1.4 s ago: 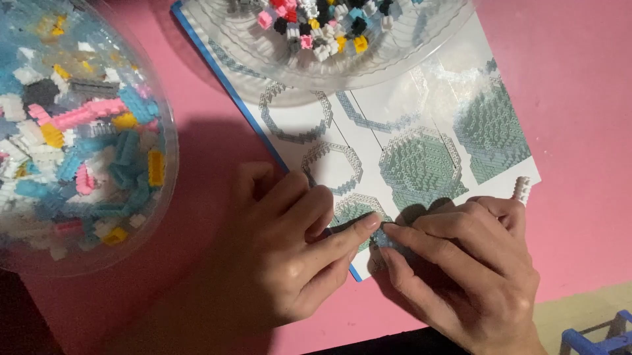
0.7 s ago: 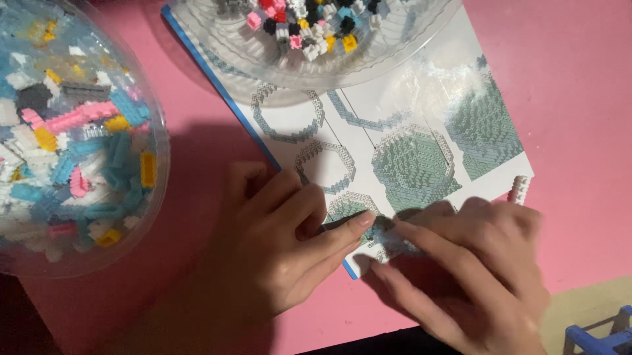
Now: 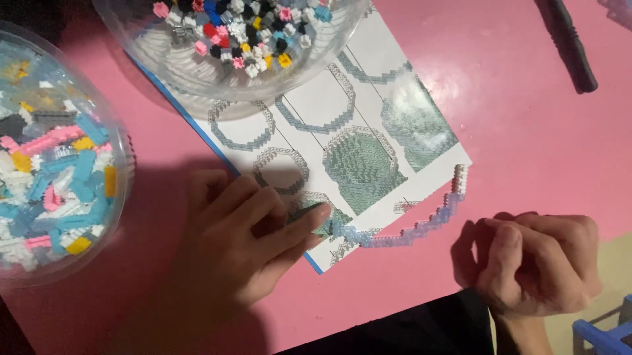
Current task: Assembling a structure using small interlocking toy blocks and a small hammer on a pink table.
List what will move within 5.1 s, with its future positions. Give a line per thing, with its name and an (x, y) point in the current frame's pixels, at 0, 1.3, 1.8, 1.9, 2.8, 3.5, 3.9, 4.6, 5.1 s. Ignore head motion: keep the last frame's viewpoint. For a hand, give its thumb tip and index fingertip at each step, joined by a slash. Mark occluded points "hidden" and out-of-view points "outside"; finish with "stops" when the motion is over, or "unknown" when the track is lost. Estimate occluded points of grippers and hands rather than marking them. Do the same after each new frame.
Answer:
left hand: (321, 223)/(325, 214) (332, 233)/(345, 219) (334, 224)/(342, 221) (312, 221)/(330, 212) (324, 195)/(324, 203) (324, 199)/(323, 203) (329, 201)/(322, 207) (327, 199)/(323, 206) (331, 205)/(320, 205)
right hand: (503, 212)/(490, 217) (514, 224)/(495, 230) (406, 260)/(429, 254) (354, 259)/(381, 235) (344, 237)/(352, 220) (339, 234)/(346, 223) (340, 235)/(347, 222) (339, 230)/(351, 233) (328, 255)/(340, 223)

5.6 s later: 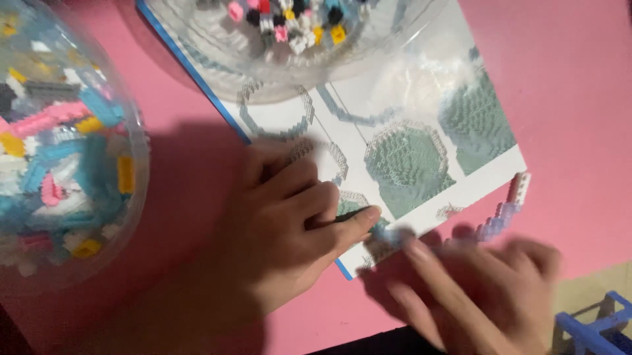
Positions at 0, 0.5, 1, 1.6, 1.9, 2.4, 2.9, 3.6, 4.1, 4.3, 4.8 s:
curved translucent blue block strip with white tip: (464, 241) (477, 242) (476, 245) (489, 258) (503, 267) (509, 272) (514, 270) (508, 258) (515, 270) stops
left hand: (370, 205)/(374, 215) (421, 340)/(424, 225) (436, 349)/(427, 238) (450, 339)/(396, 242) (458, 334)/(438, 254) (449, 320)/(438, 258) (440, 312)/(446, 257) (479, 344)/(478, 274) (467, 331)/(449, 253) (458, 323)/(436, 245) outside/(480, 304)
right hand: (372, 259)/(401, 237) (489, 289)/(544, 240) (500, 322)/(511, 233) (516, 342)/(540, 274) (503, 354)/(497, 288) (575, 351)/(559, 300) (608, 345)/(547, 284) (601, 332)/(550, 275) (482, 281)/(506, 264) (486, 280)/(497, 273) (485, 284)/(501, 277)

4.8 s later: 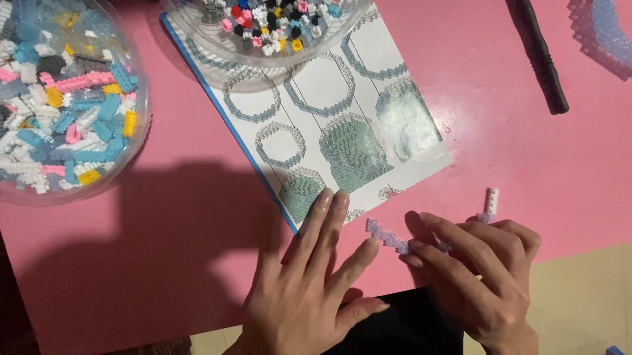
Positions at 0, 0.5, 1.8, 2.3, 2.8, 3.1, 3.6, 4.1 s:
curved translucent blue block strip with white tip: (436, 248) (426, 215) (389, 195) (388, 195) (387, 195) (386, 200) stops
left hand: (390, 308)/(375, 241) (329, 318)/(319, 233) (331, 215)/(329, 170) (335, 233)/(328, 173) (337, 238)/(320, 174) (335, 233)/(320, 172) (332, 232)/(318, 174) (323, 212)/(320, 172)
right hand: (405, 252)/(414, 242) (375, 215)/(397, 212) (343, 225)/(351, 197) (340, 230)/(339, 198) (354, 230)/(355, 215) (351, 209)/(352, 198) (339, 219)/(335, 195) (343, 205)/(337, 199)

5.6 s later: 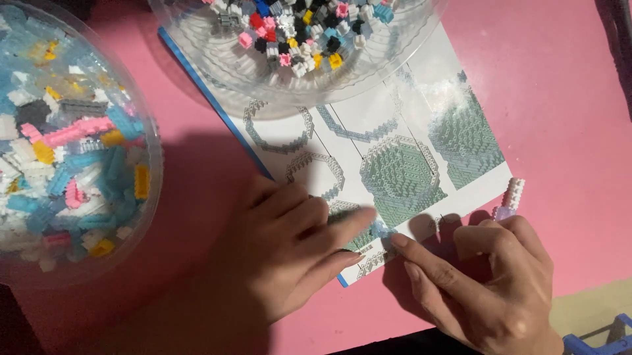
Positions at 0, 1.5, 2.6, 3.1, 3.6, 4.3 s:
small translucent blue block: hidden hidden hidden hidden outside (371, 321)
left hand: (359, 249)/(366, 215) (361, 249)/(369, 212) (376, 323)/(325, 306) (375, 321)/(331, 297) outside (394, 341)/(372, 318)
right hand: (416, 258)/(404, 237) (389, 249)/(381, 220) outside/(8, 125) outside outside (377, 318)/(356, 304)

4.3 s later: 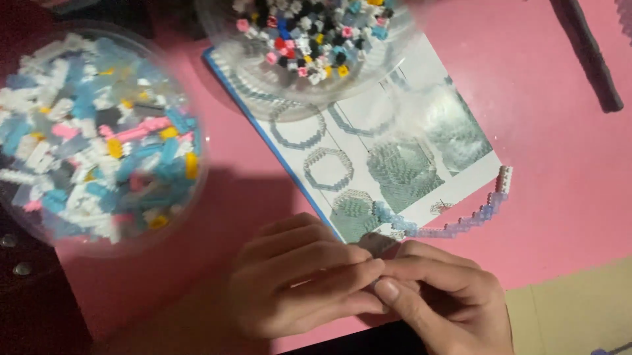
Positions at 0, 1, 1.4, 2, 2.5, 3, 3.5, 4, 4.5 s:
small translucent blue block: (377, 280) (379, 206) (380, 207) (377, 209) (370, 208) stops
left hand: (397, 293)/(377, 266) (367, 235)/(361, 182) (337, 219)/(352, 197) (348, 204)/(356, 187) (357, 201)/(360, 185) (359, 201)/(360, 185) (358, 198)/(358, 185) stops
right hand: (383, 283)/(365, 273) (382, 221)/(388, 195) (381, 220)/(390, 197) (378, 222)/(385, 200) (373, 228)/(382, 203) stops

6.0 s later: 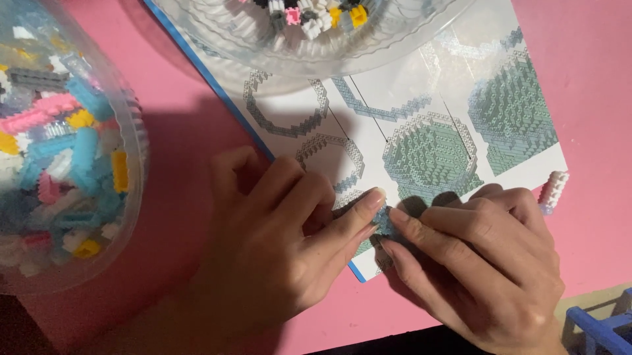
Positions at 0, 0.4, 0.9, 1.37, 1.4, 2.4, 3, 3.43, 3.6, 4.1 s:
left hand: (377, 204)/(374, 195) (375, 202)/(371, 198) (375, 207)/(372, 199) (375, 202)/(369, 201) (374, 200)/(369, 202) (380, 219)/(376, 206) (375, 244)/(370, 227) (372, 243)/(372, 225) (370, 241)/(375, 222) (368, 226)/(369, 216)
right hand: (386, 244)/(394, 216) (393, 264)/(409, 227) (398, 251)/(390, 230) (399, 243)/(387, 228) (398, 243)/(387, 228) (375, 243)/(390, 228) (386, 256)/(408, 233) (384, 251)/(392, 239) (379, 258)/(386, 237) (377, 276)/(380, 237)

